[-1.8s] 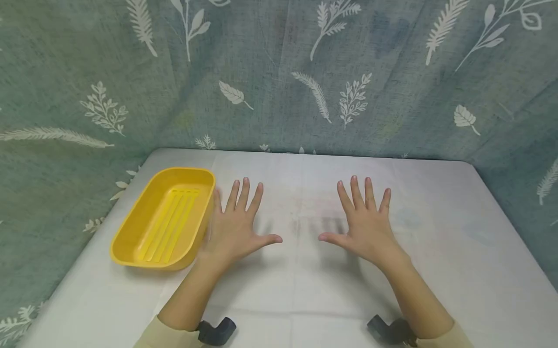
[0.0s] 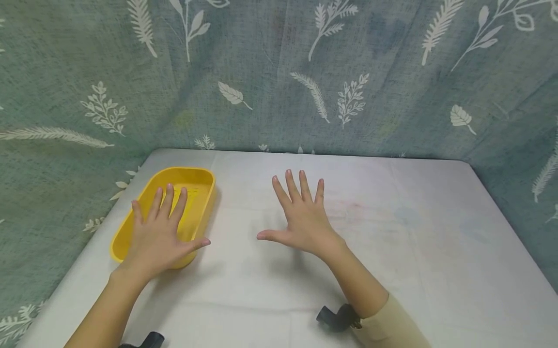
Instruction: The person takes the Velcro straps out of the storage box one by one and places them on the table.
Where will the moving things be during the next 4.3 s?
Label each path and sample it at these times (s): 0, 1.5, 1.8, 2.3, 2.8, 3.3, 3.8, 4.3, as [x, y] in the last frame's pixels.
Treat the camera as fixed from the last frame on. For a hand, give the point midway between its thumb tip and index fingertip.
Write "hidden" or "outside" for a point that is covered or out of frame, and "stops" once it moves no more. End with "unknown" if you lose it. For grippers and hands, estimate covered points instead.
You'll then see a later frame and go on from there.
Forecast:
yellow plastic storage box: [166, 217] [166, 217] [166, 217] [166, 218] [170, 217] [180, 215] [189, 216] [203, 215]
yellow Velcro strap: [159, 224] [159, 224] [159, 224] [159, 224] [163, 224] [172, 223] [180, 223] [193, 221]
yellow Velcro strap: [166, 224] [166, 224] [166, 224] [166, 224] [171, 224] [179, 223] [187, 223] [201, 221]
left hand: [188, 215] [123, 225] [122, 225] [124, 229] [126, 230] [137, 230] [147, 230] [163, 228]
right hand: [256, 206] [198, 214] [191, 216] [186, 221] [191, 219] [201, 218] [211, 219] [225, 217]

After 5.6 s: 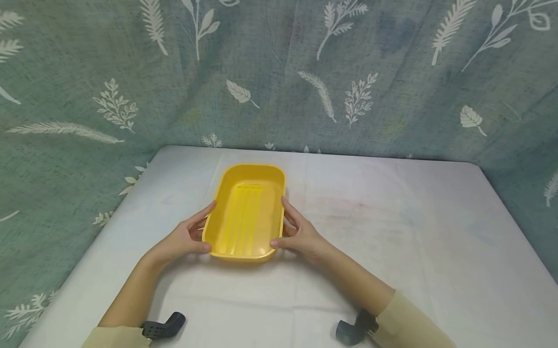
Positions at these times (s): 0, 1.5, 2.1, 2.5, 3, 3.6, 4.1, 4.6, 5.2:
yellow plastic storage box: [245, 213] [293, 213] [310, 215] [320, 218] [325, 220] [331, 221] stops
yellow Velcro strap: [231, 219] [274, 219] [290, 222] [298, 224] [301, 225] [306, 227] stops
yellow Velcro strap: [238, 219] [281, 219] [297, 222] [305, 225] [309, 226] [313, 228] stops
left hand: [206, 224] [253, 221] [270, 223] [279, 226] [284, 227] [289, 227] [290, 229] [287, 228] [286, 224]
right hand: [266, 219] [313, 222] [332, 225] [341, 229] [347, 231] [353, 233] [358, 233] [367, 214] [349, 192]

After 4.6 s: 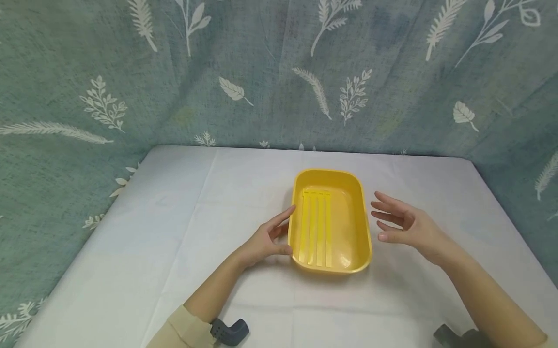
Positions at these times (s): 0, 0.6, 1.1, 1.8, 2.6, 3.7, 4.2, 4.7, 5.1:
yellow Velcro strap: [304, 227] [304, 227] [304, 227] [304, 227] [304, 227] [304, 217] [303, 207] [308, 201] [310, 196]
right hand: [364, 212] [345, 190] [329, 176] [303, 181] [296, 196] [294, 194] [292, 180] [294, 172] [294, 172]

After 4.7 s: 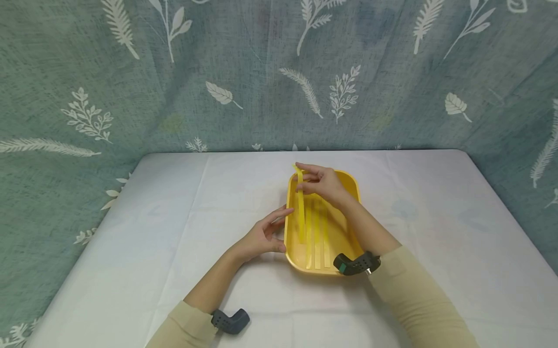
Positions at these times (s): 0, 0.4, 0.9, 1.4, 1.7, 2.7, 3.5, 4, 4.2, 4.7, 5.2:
yellow Velcro strap: [301, 203] [302, 198] [304, 190] [308, 182] [314, 178] [360, 172] [386, 207] [389, 231] [387, 234] [380, 236] [378, 235]
right hand: [286, 174] [286, 174] [291, 167] [297, 161] [302, 156] [349, 149] [374, 186] [374, 208] [372, 213] [365, 215] [364, 216]

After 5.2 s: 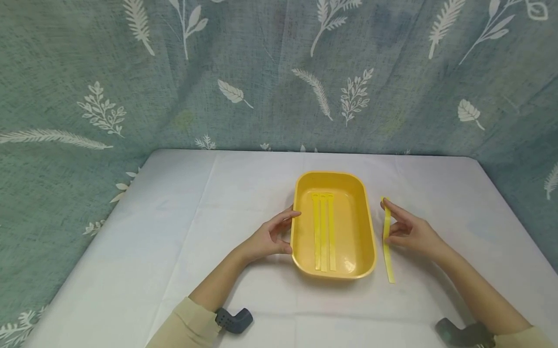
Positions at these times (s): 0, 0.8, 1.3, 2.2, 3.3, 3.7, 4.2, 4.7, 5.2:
yellow Velcro strap: [386, 240] [384, 240] [379, 206] stops
right hand: [372, 220] [369, 226] [369, 226] [366, 200] [340, 168] [322, 167] [310, 169] [304, 180] [305, 201]

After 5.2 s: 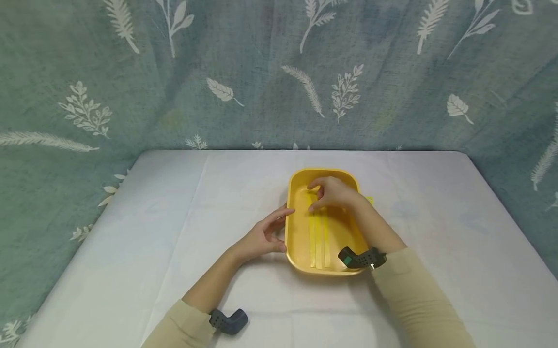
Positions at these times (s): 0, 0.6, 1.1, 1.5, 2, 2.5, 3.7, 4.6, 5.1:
yellow Velcro strap: [312, 228] [306, 228] [304, 226] [297, 219] [307, 215] [304, 201] [317, 181] [359, 183] [384, 195]
right hand: [298, 199] [294, 202] [292, 202] [287, 195] [286, 186] [288, 177] [303, 159] [342, 159] [366, 172]

